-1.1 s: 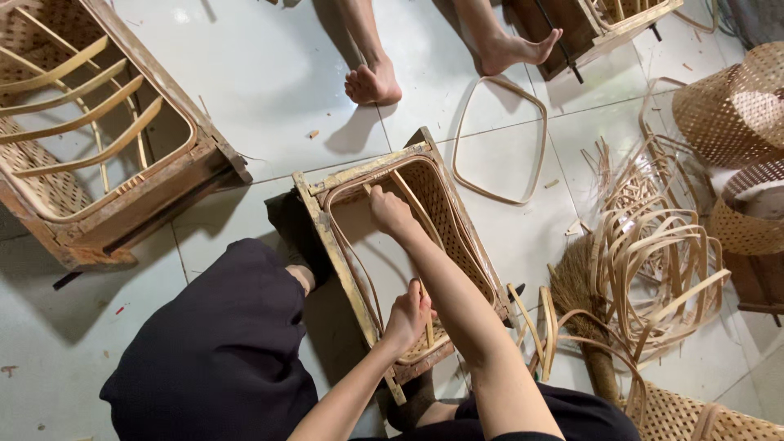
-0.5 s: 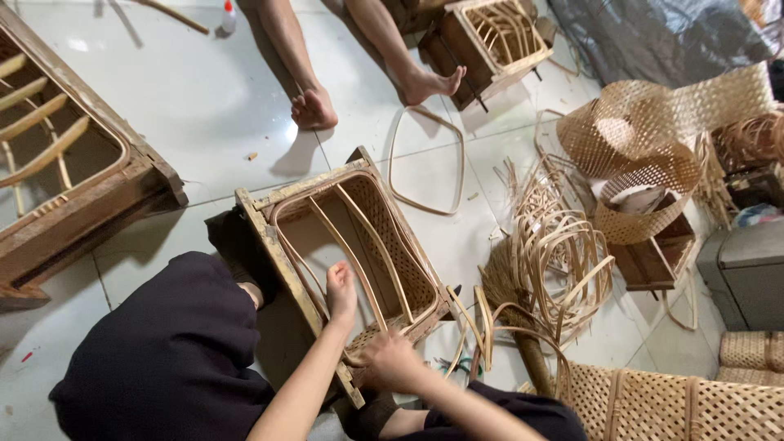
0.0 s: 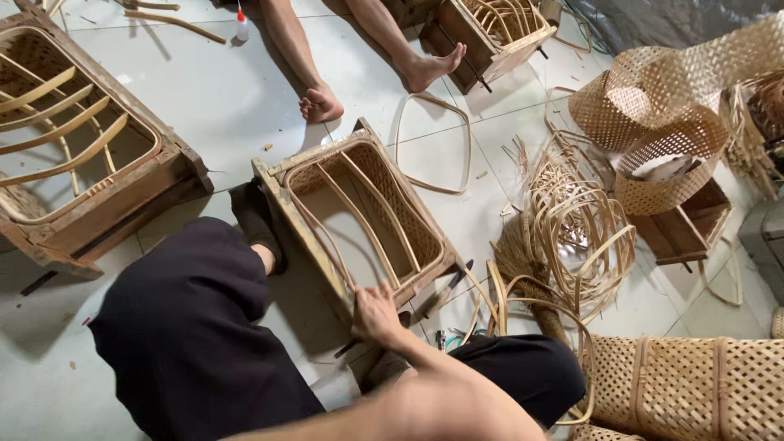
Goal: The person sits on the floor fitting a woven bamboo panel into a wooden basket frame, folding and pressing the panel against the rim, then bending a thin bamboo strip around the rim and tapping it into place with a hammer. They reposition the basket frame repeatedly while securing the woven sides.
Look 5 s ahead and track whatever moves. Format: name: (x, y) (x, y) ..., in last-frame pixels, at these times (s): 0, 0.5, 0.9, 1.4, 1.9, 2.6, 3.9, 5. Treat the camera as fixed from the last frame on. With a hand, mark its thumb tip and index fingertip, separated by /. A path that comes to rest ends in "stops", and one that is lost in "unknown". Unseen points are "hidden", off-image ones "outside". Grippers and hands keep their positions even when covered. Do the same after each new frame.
wooden basket frame with woven lining: (358, 230) (369, 206) (371, 207) (352, 229) (317, 243) (320, 255) (319, 253) (346, 241)
hammer with wooden handle: hidden hidden hidden hidden (429, 430) outside (446, 314) (310, 157)
left hand: outside/(515, 439) (194, 428)/(277, 359) (334, 249)/(350, 220) (325, 284)/(338, 253) (328, 324)/(337, 287) (303, 342)/(305, 304) (341, 331)/(346, 296) (353, 324)/(357, 287)
right hand: (356, 327)/(358, 290) (398, 297)/(393, 271) (429, 307)/(428, 273) (461, 315)/(461, 300) (453, 341)/(457, 333) outside/(421, 439) (440, 334)/(451, 317) (320, 183)/(320, 155)

